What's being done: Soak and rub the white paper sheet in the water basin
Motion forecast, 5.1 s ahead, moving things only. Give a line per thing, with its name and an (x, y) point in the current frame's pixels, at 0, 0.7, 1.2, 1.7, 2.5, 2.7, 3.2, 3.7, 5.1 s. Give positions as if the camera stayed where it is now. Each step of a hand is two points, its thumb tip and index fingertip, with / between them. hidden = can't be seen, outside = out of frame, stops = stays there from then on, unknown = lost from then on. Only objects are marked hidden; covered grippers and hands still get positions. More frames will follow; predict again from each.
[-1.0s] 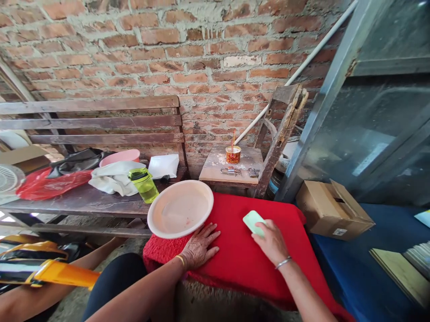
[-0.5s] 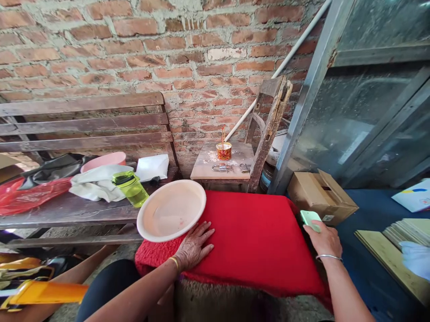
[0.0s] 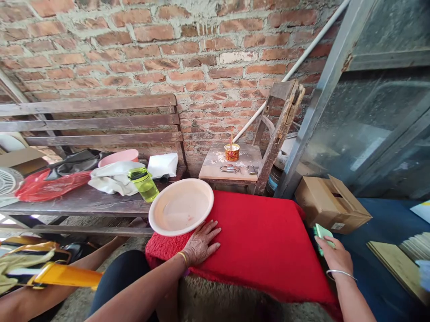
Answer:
mint green scrub brush: (324, 238) (304, 225) (317, 246) (328, 261) (313, 225) (289, 214) (228, 197) (306, 208) (227, 194)
right hand: (316, 235)/(319, 238) (300, 233)/(301, 228) (316, 242)/(315, 245) (325, 253)/(329, 260) (302, 227)/(311, 226) (280, 218)/(288, 217) (228, 204)/(230, 199) (292, 209)/(298, 209) (226, 201)/(228, 197)

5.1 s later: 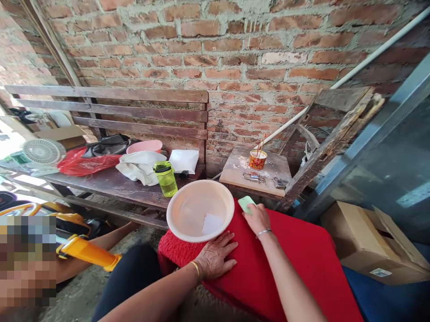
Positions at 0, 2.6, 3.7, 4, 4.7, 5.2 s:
mint green scrub brush: (247, 205) (284, 263) (239, 229) (248, 248) (220, 256) (299, 286)
right hand: (245, 213)/(247, 208) (283, 274)/(285, 265) (233, 232)/(240, 229) (237, 256)/(244, 249) (219, 269)/(223, 258) (288, 296)/(295, 292)

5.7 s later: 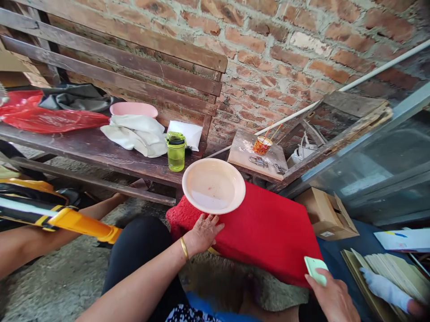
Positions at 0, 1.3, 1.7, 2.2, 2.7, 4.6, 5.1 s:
mint green scrub brush: (316, 270) (285, 220) (254, 211) (300, 224) (294, 217) (318, 240) (282, 214)
left hand: (215, 243)/(223, 226) (218, 240)/(222, 228) (233, 253)/(237, 231) (228, 241)/(235, 224) (225, 240)/(234, 225) (225, 239)/(233, 225) (228, 242)/(233, 225)
right hand: (304, 266)/(307, 265) (270, 221)/(278, 219) (251, 219)/(251, 212) (295, 230)/(297, 226) (293, 225)/(291, 219) (317, 239)/(318, 241) (282, 221)/(279, 214)

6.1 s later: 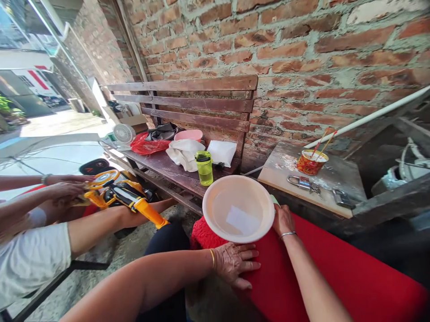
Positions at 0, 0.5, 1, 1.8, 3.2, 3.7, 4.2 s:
mint green scrub brush: (274, 202) (284, 218) (296, 239) hidden outside (266, 249) (296, 274)
left hand: (251, 293)/(258, 267) (248, 290)/(258, 266) (250, 287)/(258, 266) (245, 276)/(258, 267) (251, 283)/(259, 264) (247, 273)/(251, 266) (240, 253)/(239, 237)

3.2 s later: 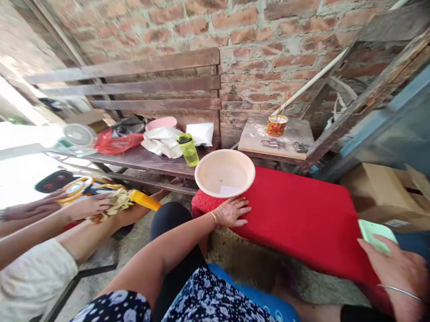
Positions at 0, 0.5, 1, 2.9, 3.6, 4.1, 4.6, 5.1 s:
mint green scrub brush: (377, 236) (255, 199) (278, 207) (263, 221) (422, 287) (317, 244) (419, 291) (399, 279)
left hand: (249, 224)/(253, 210) (244, 213)/(246, 208) (237, 204)/(234, 196) (233, 201)/(232, 197) (231, 199)/(232, 197) (230, 198)/(232, 197) (228, 198)/(231, 196) (226, 197)/(230, 195)
right hand: (365, 240)/(372, 236) (251, 204)/(256, 200) (270, 213)/(280, 211) (260, 233)/(263, 226) (403, 280)/(419, 284) (310, 258)/(313, 247) (417, 287)/(417, 287) (398, 274)/(393, 278)

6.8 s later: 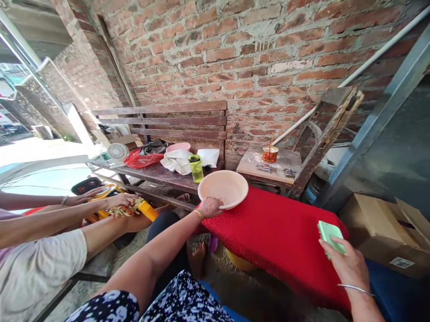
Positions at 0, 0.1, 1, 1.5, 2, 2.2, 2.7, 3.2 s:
mint green scrub brush: (331, 237) (322, 236) (398, 307) (232, 238) (333, 284) (243, 245) (330, 285) (274, 244)
right hand: (320, 238)/(326, 239) (311, 239)/(317, 238) (387, 301)/(402, 311) (231, 249)/(231, 240) (320, 288)/(336, 290) (246, 258)/(246, 248) (317, 288)/(330, 288) (271, 258)/(275, 247)

